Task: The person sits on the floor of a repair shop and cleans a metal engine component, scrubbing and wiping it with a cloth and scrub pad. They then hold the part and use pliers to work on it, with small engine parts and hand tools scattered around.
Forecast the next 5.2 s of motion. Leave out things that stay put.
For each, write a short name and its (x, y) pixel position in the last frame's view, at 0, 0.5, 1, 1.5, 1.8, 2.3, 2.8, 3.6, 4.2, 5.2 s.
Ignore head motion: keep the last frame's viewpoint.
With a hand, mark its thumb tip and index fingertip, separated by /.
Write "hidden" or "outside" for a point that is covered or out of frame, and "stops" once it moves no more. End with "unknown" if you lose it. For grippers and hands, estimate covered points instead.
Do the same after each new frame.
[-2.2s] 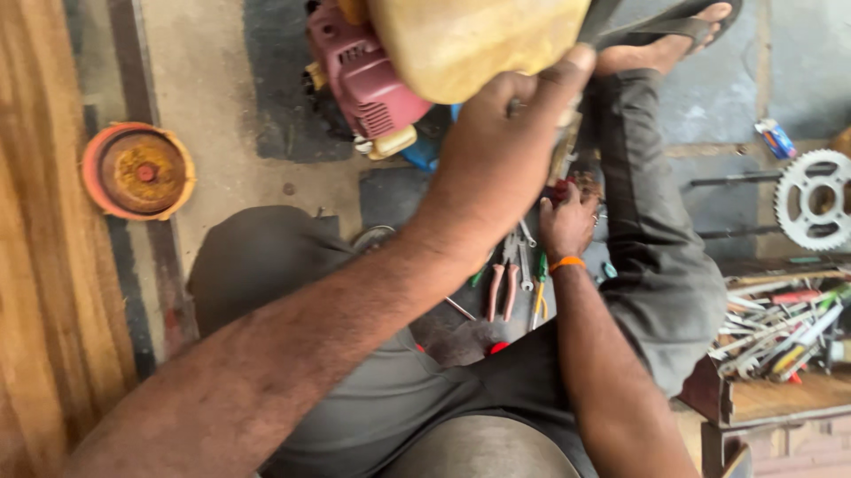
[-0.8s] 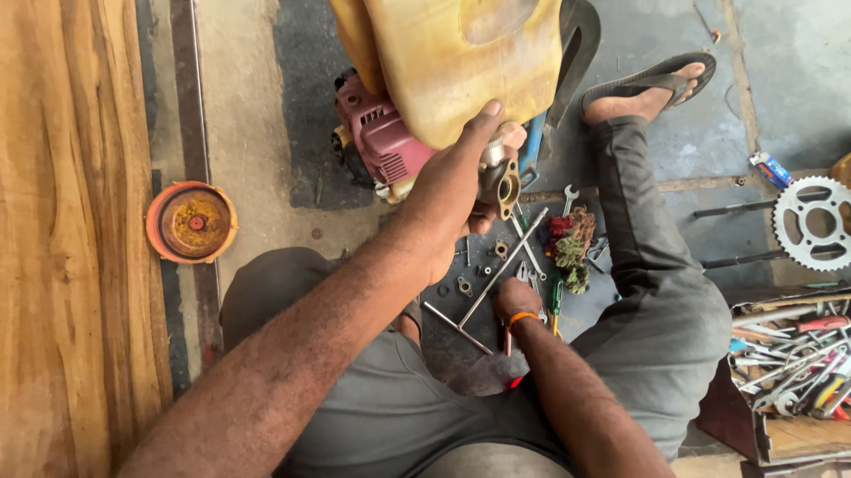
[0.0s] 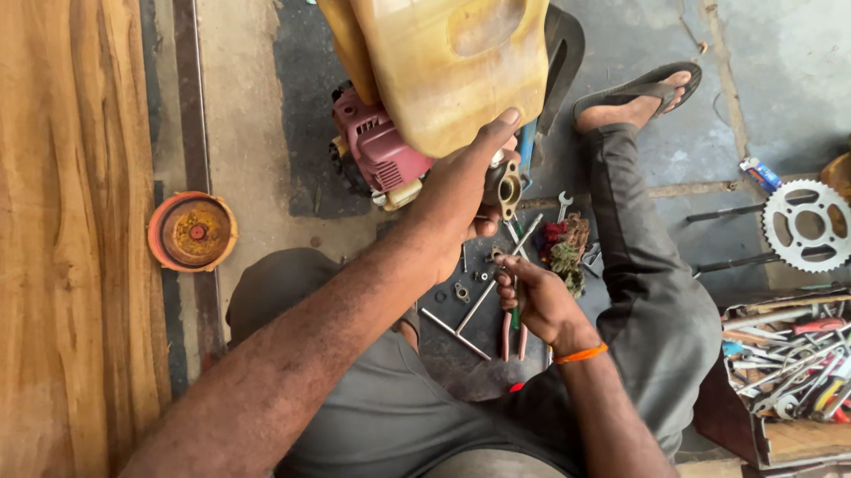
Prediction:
metal pump housing: (501, 186) (492, 188) (503, 196) (505, 199) (508, 199) (512, 204) (516, 202) (515, 204) (509, 206) (529, 202)
small green-handled screwdriver: (513, 303) (521, 236) (526, 224) (517, 223) (516, 222) (519, 227) (524, 226) (574, 243) (554, 249) (562, 248)
left hand: (510, 118)/(515, 162) (500, 118)/(512, 158) (509, 134)/(508, 171) (511, 139)/(513, 173) (512, 140)/(513, 179) (522, 147)/(517, 182) (524, 153)/(510, 172) (522, 156)/(511, 173) (534, 175)/(519, 189) (569, 194)/(531, 179)
right hand: (502, 252)/(489, 255) (521, 250)/(499, 233) (528, 232)/(493, 239) (531, 230)/(489, 247) (522, 235)/(490, 249) (527, 240)/(492, 259) (529, 239)/(495, 258) (539, 244)/(531, 230) (506, 246)/(512, 230) (529, 241)/(523, 219)

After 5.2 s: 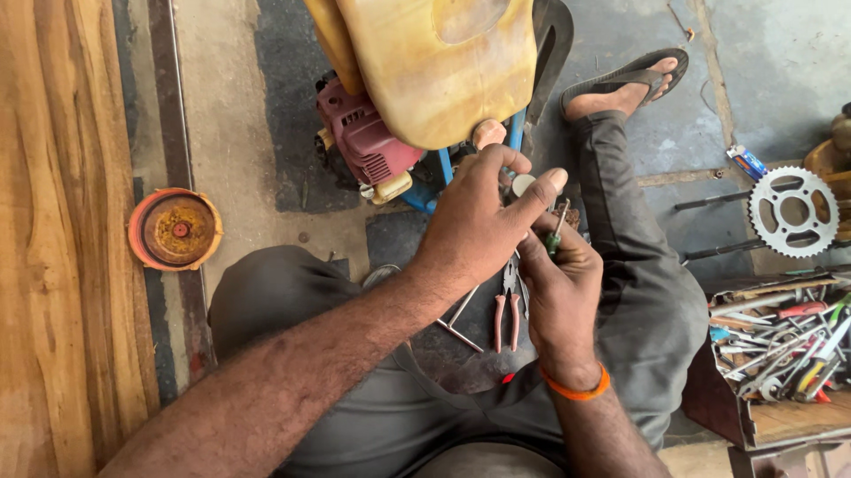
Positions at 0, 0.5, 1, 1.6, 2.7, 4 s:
metal pump housing: (519, 193) (506, 182) (498, 169) (513, 175) (494, 196) (498, 219)
small green-handled screwdriver: (553, 239) (540, 240) (570, 230) hidden (528, 232) (502, 237)
left hand: (559, 184)/(521, 169) (551, 166)/(518, 174) (536, 156)/(509, 168) (528, 117)/(511, 137) (512, 132)/(508, 172) (499, 160)/(500, 188)
right hand: (520, 232)/(513, 211) (507, 235)/(512, 209) (527, 225)/(529, 209) (452, 264)/(461, 256) (543, 244)/(507, 255) (496, 251)/(485, 253)

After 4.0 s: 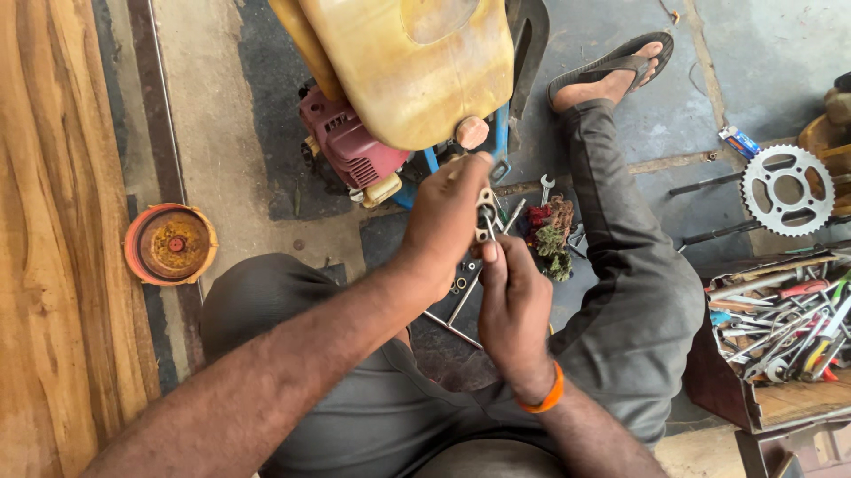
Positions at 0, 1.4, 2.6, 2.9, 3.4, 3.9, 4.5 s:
metal pump housing: (485, 215) (493, 187) (488, 207) (490, 197) (493, 196) (483, 197) (488, 162)
left hand: (482, 157)/(485, 184) (515, 172)/(510, 206) (485, 159)/(491, 190) (499, 162)/(494, 197) (484, 141)/(500, 166) (477, 123)/(489, 167) (472, 100)/(490, 134)
right hand: (485, 248)/(475, 250) (499, 238)/(501, 248) (489, 236)/(489, 239) (496, 239)/(492, 253) (496, 233)/(494, 235) (520, 232)/(503, 236) (432, 290)/(422, 278)

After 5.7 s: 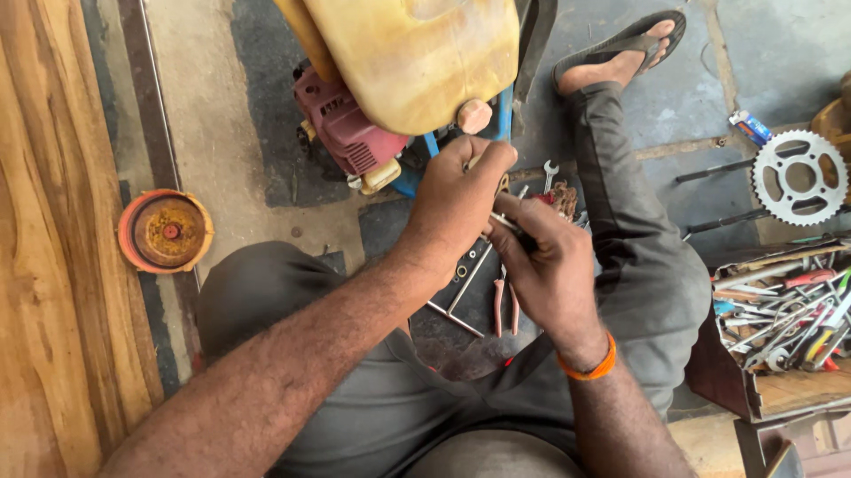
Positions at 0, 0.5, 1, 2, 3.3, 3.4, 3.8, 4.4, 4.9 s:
metal pump housing: (497, 182) (488, 161) (483, 159) (462, 137) (465, 169) (466, 168) (490, 127) (501, 143) (499, 156)
small green-handled screwdriver: (513, 228) (509, 214) (492, 238) hidden hidden hidden (497, 242) (507, 232) (567, 168)
small brass bushing: hidden (494, 202) (476, 225) (451, 274) (460, 271) stops
left hand: (507, 148)/(508, 167) (481, 106)/(492, 127) (479, 100)/(492, 123) (446, 73)/(469, 104) (440, 62)/(492, 122) (433, 63)/(487, 120) (488, 100)/(507, 122) (506, 116)/(520, 87) (489, 106)/(500, 123)
right hand: (485, 229)/(492, 201) (514, 206)/(504, 206) (485, 217)/(467, 215) (436, 279)/(442, 274) (442, 269)/(459, 247) (451, 250)/(468, 229) (478, 212)/(470, 205) (493, 202)/(485, 203) (581, 181)/(573, 181)

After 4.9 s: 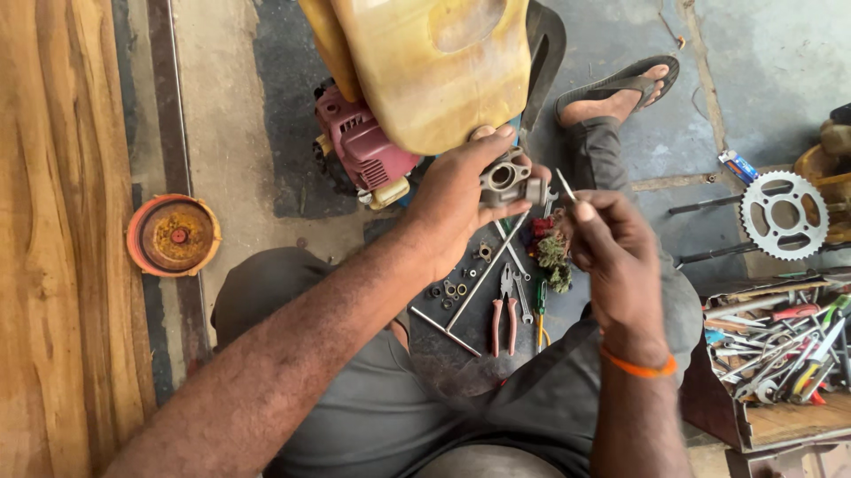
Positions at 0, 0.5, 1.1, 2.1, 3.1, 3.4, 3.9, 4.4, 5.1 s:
metal pump housing: (508, 179) (522, 199) (506, 204) (538, 223) hidden hidden (495, 211) (523, 227) (505, 167)
small green-handled screwdriver: (570, 194) (547, 244) (515, 258) hidden hidden (507, 279) stops
green and red cleaning rag: (552, 248) (552, 248) (552, 248) (552, 248) (552, 248) (549, 226) (565, 216) (577, 234) (596, 231)
left hand: (501, 133)/(509, 149) (523, 149)/(541, 182) (492, 138)/(516, 159) (555, 235)/(526, 223) (558, 172)/(507, 137) (562, 186)/(520, 158) (543, 182)/(510, 182) (524, 131)/(565, 186) (488, 130)/(504, 146)
right hand: (583, 207)/(575, 206) (523, 226)/(551, 208) (497, 240)/(530, 227) (480, 239)/(480, 220) (407, 251)/(420, 217) (523, 232)/(553, 194) (560, 193)/(561, 195) (576, 201)/(554, 207) (603, 205)/(585, 193)

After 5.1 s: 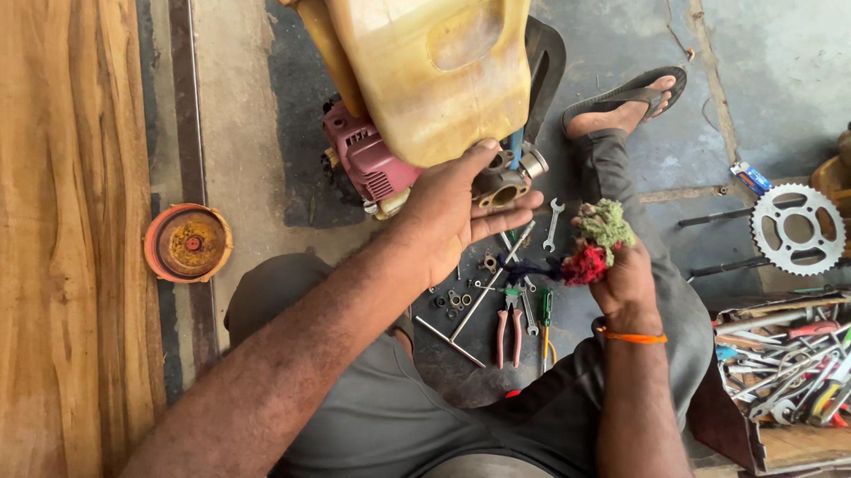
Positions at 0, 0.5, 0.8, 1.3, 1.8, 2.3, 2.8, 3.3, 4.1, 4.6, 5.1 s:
metal pump housing: (505, 179) (513, 190) (521, 201) (525, 194) (548, 215) (541, 228) (558, 248) (536, 237) (532, 254) (500, 244) (511, 247)
green and red cleaning rag: (594, 244) (580, 259) (571, 256) (503, 255) (533, 306) (559, 254) (563, 337) (552, 278) (496, 329) (636, 279) (564, 324)
left hand: (488, 143)/(505, 159) (494, 155)/(511, 173) (509, 167)/(519, 193) (513, 170)/(524, 201) (553, 192)/(551, 186) (549, 168)/(524, 224) (563, 192)/(601, 199) (541, 200)/(532, 215) (551, 228)/(536, 239) (536, 218)/(526, 222) (528, 218)/(514, 208)
right hand: (608, 217)/(589, 205) (586, 241)/(582, 228) (577, 246)/(608, 244) (523, 264)/(519, 228) (530, 289)/(524, 249) (539, 273)/(538, 258) (556, 295)/(527, 268) (521, 285)/(516, 271) (520, 299)/(504, 267) (497, 313)/(498, 296) (506, 283)/(491, 255)

